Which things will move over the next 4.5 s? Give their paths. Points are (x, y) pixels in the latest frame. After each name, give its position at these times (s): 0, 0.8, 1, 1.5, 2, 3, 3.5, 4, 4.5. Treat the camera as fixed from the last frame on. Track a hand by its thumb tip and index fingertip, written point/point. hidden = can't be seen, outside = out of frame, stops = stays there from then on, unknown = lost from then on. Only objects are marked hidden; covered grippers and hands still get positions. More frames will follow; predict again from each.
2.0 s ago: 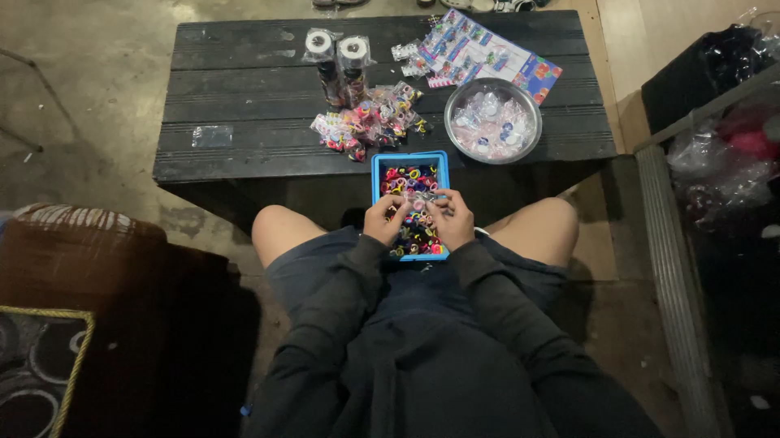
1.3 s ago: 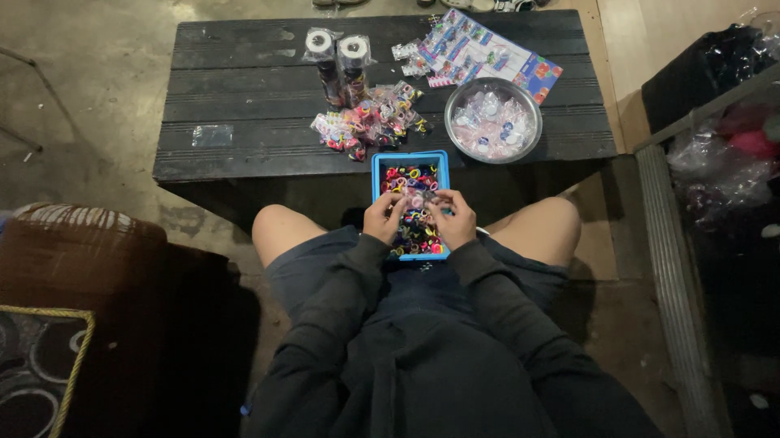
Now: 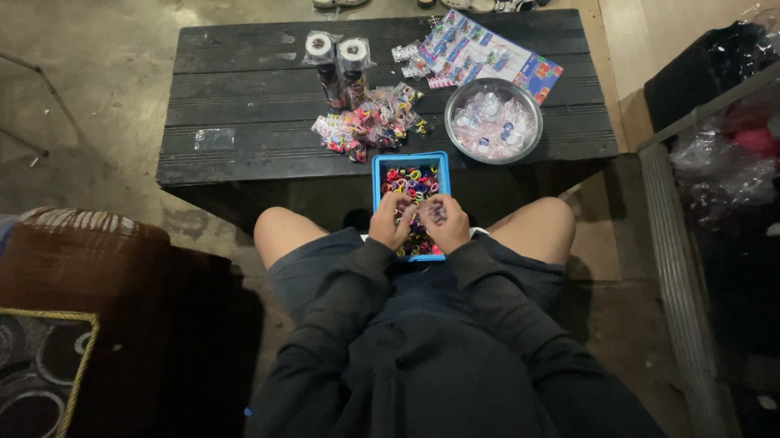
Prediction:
left hand: (413, 207)/(410, 201) (411, 224)/(416, 223) (408, 223)/(417, 218) (414, 211)/(410, 206) (406, 202)/(405, 201) (421, 217)/(416, 216) (419, 215)/(416, 208) stops

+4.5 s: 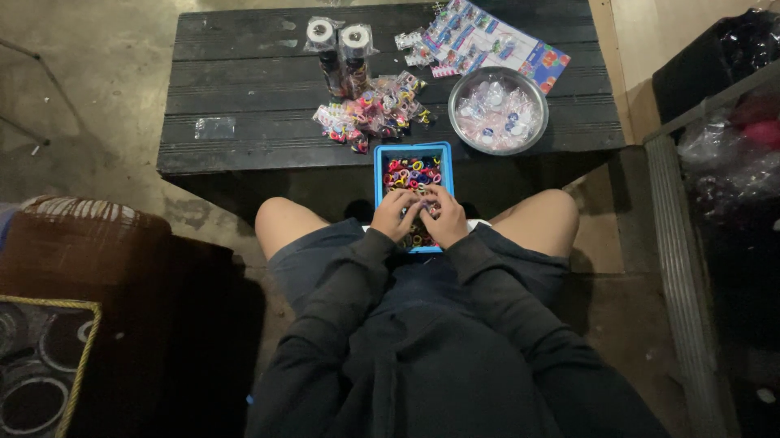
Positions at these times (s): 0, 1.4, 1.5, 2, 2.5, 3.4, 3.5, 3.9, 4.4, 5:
left hand: (419, 204)/(420, 201) (416, 213)/(421, 202) (414, 214)/(419, 210) (413, 218)/(419, 191) (413, 222)/(415, 224) (416, 208)/(417, 195) (415, 201)/(418, 195) (410, 194)/(405, 194) (416, 202)/(415, 195) (414, 201)/(417, 197)

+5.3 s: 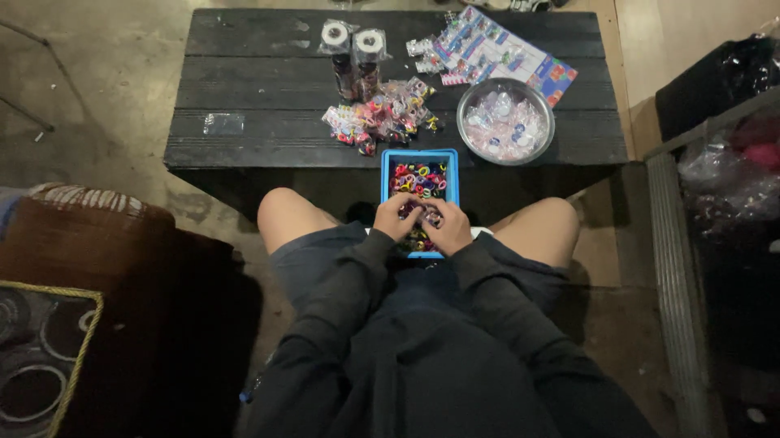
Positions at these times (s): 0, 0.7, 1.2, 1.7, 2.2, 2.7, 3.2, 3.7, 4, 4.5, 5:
small clear plastic bag: (429, 215) (441, 185) (441, 136) (437, 151) (437, 158) (428, 154) (429, 148) (436, 148) (434, 146) (438, 151) (443, 155)
left hand: (419, 208)/(420, 202) (433, 185)/(434, 176) (427, 129)/(429, 120) (426, 149)/(425, 141) (428, 154)/(426, 148) (415, 149)/(416, 137) (418, 151)/(423, 135) (423, 150)/(426, 140) (426, 156)/(430, 143) (436, 157)/(436, 146) (441, 166)/(442, 145)
right hand: (422, 224)/(422, 205) (439, 201)/(437, 173) (438, 146)/(438, 119) (433, 162)/(433, 141) (426, 168)/(432, 140) (419, 158)/(418, 132) (419, 156)/(421, 132) (426, 149)/(428, 129) (431, 139)/(430, 132) (439, 152)/(438, 143) (453, 156)/(446, 139)

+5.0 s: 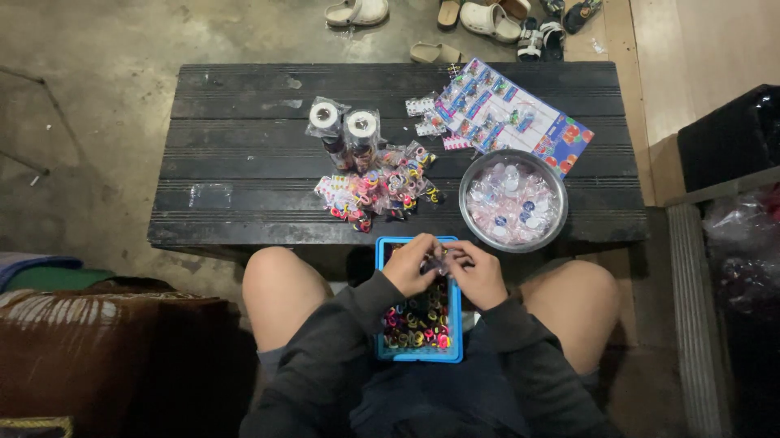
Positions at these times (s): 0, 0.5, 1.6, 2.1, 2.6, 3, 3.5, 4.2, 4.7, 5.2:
blue plastic basket of hair ties: (418, 301) (418, 301) (418, 301) (418, 301) (418, 301) (418, 301) (418, 301) (418, 300) (418, 301) (420, 274)
left hand: (438, 272)/(440, 251) (437, 277)/(439, 255) (432, 252)/(430, 250) (429, 258)/(433, 239) (447, 274)/(450, 235) (442, 266)/(448, 244) (435, 254)/(426, 255) (406, 255)/(408, 228) (404, 246)/(409, 236) (400, 226)/(406, 213)
right hand: (452, 263)/(444, 244) (447, 265)/(444, 247) (453, 252)/(453, 240) (449, 251)/(450, 242) (451, 258)/(450, 245) (450, 252)/(446, 245) (430, 270)/(433, 242) (446, 254)/(450, 249) (442, 263)/(447, 257) (439, 265)/(441, 258)

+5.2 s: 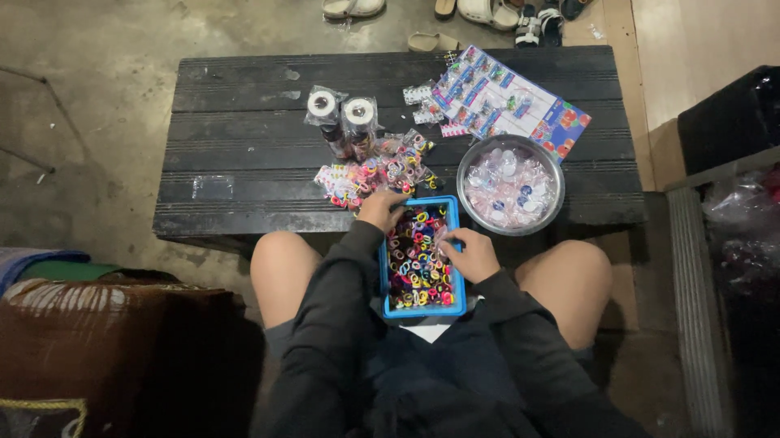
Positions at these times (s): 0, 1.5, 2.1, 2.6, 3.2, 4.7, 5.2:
small clear plastic bag: (444, 241) (446, 260) (439, 267) (438, 265) (443, 259) (437, 266) (435, 262)
left hand: (401, 210)/(407, 197) (416, 274)/(425, 255) (417, 289)/(415, 279) (417, 266)/(417, 261) (422, 258)/(423, 257) (433, 261)/(426, 256) (444, 273)/(436, 278)
right hand: (440, 246)/(442, 239) (445, 269)/(441, 251) (439, 276)/(436, 262) (425, 276)/(432, 257) (429, 271)/(435, 252) (429, 273)/(433, 258) (439, 274)/(432, 260)

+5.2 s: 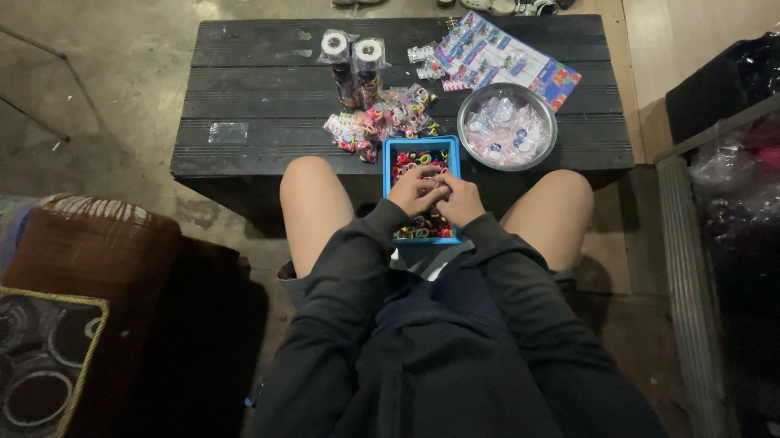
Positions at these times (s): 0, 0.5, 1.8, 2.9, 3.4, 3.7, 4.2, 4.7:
small clear plastic bag: (438, 181) (438, 181) (454, 174) (447, 179) (447, 180) (445, 181) stops
left hand: (445, 187)/(438, 195) (442, 186)/(435, 191) (427, 192)/(427, 186) (434, 217)/(433, 215) (429, 180)/(427, 176) (429, 167)/(428, 163) (435, 178)/(432, 168) (443, 189)/(442, 190)
right hand: (440, 197)/(434, 183) (435, 195)/(433, 188) (445, 173)/(452, 174) (439, 180)/(440, 170) (434, 184)/(443, 174) (434, 185)/(441, 178) (434, 196)/(436, 188) (441, 199)/(432, 187)

